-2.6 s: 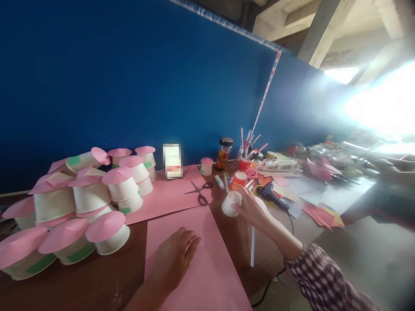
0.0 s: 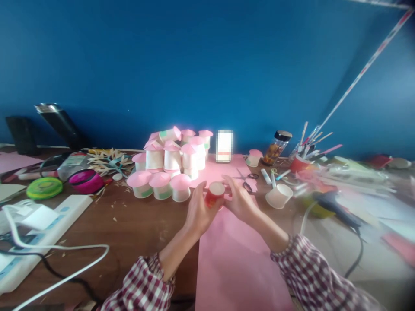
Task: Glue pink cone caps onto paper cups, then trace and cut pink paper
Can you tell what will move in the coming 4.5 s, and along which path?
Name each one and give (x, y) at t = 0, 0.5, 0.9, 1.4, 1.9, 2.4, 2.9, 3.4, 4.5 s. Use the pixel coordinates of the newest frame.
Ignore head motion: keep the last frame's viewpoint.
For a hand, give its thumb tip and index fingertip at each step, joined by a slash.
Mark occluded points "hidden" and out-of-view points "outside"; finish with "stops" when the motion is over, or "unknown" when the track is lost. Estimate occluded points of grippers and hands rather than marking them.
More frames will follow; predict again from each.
left hand: (221, 199)/(209, 183) (218, 198)/(215, 185) (228, 226)/(228, 223) (226, 227)/(223, 232) (226, 227)/(224, 231) (227, 227)/(225, 229) (220, 205)/(208, 186) (220, 203)/(211, 190) (220, 203)/(209, 190)
right hand: (221, 198)/(221, 177) (223, 205)/(225, 188) (221, 207)/(222, 191) (219, 205)/(220, 193) (219, 206)/(221, 193) (218, 206)/(220, 193) (222, 206)/(221, 191) (246, 189)/(243, 182) (238, 201)/(233, 195)

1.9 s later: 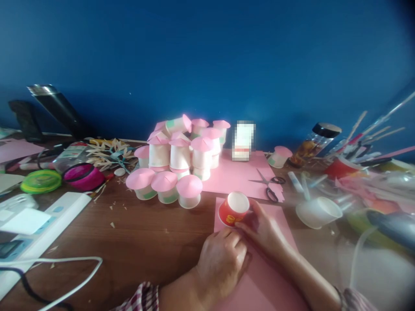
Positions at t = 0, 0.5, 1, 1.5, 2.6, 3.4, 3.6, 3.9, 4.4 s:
left hand: (247, 252)/(244, 255) (248, 252)/(245, 253) (239, 221)/(225, 195) (239, 218)/(228, 198) stops
right hand: (237, 221)/(239, 203) (237, 221)/(239, 202) (242, 221)/(240, 201) (275, 202)/(272, 192) (262, 215)/(254, 205) (261, 217)/(249, 202) (268, 226)/(252, 208) (331, 187)/(319, 180) (320, 177)/(321, 173)

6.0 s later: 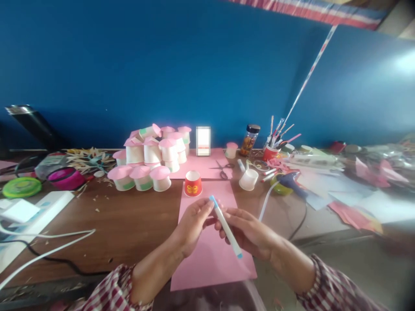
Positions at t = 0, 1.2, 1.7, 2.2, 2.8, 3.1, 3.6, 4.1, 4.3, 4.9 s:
white marker with blue ends: (226, 227) hidden (260, 165) stops
white marker with green ends: (247, 165) (247, 165) (247, 165) (253, 149) (209, 193) (208, 202) (211, 207) stops
green marker cap: hidden hidden hidden (251, 143) (207, 181) (214, 188) (218, 184) (277, 151) (261, 152) (249, 154)
left hand: (214, 200)/(223, 204) (214, 204)/(218, 199) (217, 203)/(219, 200) (215, 203)/(218, 198) (209, 187)/(216, 189) (212, 192)/(220, 198) (216, 193)/(217, 206) (216, 199)/(215, 211) (215, 196)/(217, 208) (215, 196)/(222, 202)

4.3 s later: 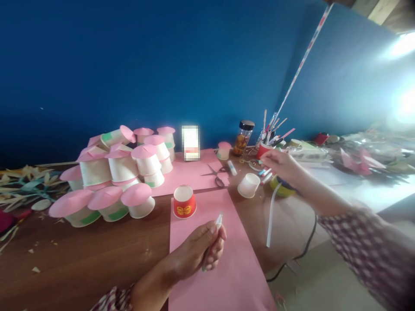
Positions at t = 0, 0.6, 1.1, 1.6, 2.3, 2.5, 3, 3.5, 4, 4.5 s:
red paper cup: (184, 202) (184, 202) (184, 202) (184, 202) (184, 202) (184, 203) (216, 193) (220, 202) (173, 217) (171, 224)
pink paper sheet: (213, 255) (213, 255) (213, 255) (213, 255) (213, 255) (215, 256) (195, 269) (203, 249) (210, 249) (219, 252)
white marker with green ends: (213, 242) (214, 240) (213, 243) (235, 208) (215, 183) (199, 178) (239, 171) (240, 182) (186, 191) (184, 198)
green marker cap: (264, 155) (246, 156) hidden hidden hidden hidden hidden hidden hidden hidden
left hand: (218, 224)/(222, 241) (218, 224)/(227, 231) (211, 230)/(227, 224) (184, 216)/(182, 215) (204, 270)/(201, 246) outside/(217, 264) (200, 302)/(195, 268) (215, 292)/(213, 246) (181, 288)/(181, 265) (182, 292)/(181, 273)
right hand: (261, 158)/(262, 161) (246, 158)/(246, 157) (221, 256)/(208, 260) (234, 214)/(226, 207) (204, 203)/(205, 187) (187, 205)/(189, 181) (224, 192)/(228, 172) (226, 204)/(229, 184) (173, 223)/(173, 200) (170, 229)/(172, 207)

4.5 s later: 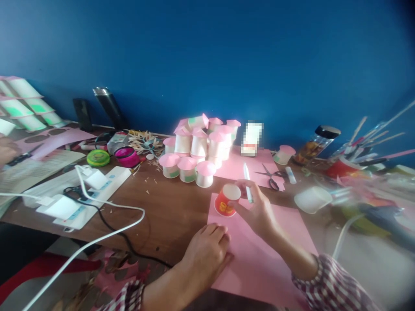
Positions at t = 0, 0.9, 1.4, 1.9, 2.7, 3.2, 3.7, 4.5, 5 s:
red paper cup: (228, 200) (226, 200) (225, 199) (225, 199) (220, 208) (220, 216) (226, 218) (227, 205) (227, 205)
white marker with green ends: (248, 182) (245, 183) (245, 184) (245, 184) (243, 202) (243, 202) (244, 201) (278, 202) (224, 170)
left hand: (231, 254)/(231, 240) (220, 233)/(222, 226) (228, 210)/(224, 188) (229, 204)/(222, 188) (227, 205)/(218, 191) unknown
right hand: (232, 201)/(237, 185) (229, 202)/(234, 186) (228, 202)/(234, 186) (228, 201)/(234, 185) (246, 210)/(235, 201) (244, 211)/(237, 202) (242, 214)/(235, 199) (273, 201)/(268, 198) (224, 162)/(227, 168)

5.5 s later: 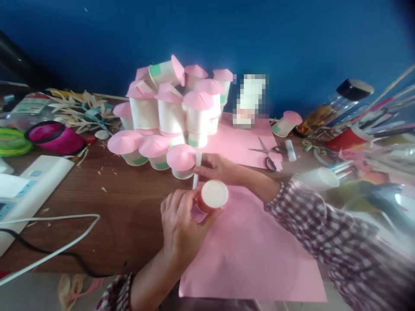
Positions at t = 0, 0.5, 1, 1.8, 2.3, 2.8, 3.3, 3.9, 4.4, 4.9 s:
white marker with green ends: (197, 170) (199, 171) (199, 170) (211, 166) (225, 166) (244, 176) (251, 195) (253, 222) (241, 240) (234, 249)
right hand: (192, 172)/(191, 172) (193, 170)/(196, 171) (194, 172)/(196, 171) (207, 164)/(210, 169) (225, 164)/(225, 166) (246, 175)/(244, 176) (254, 199)/(251, 195) (253, 226)/(252, 222) (238, 246)/(234, 239) (236, 256)/(227, 246)

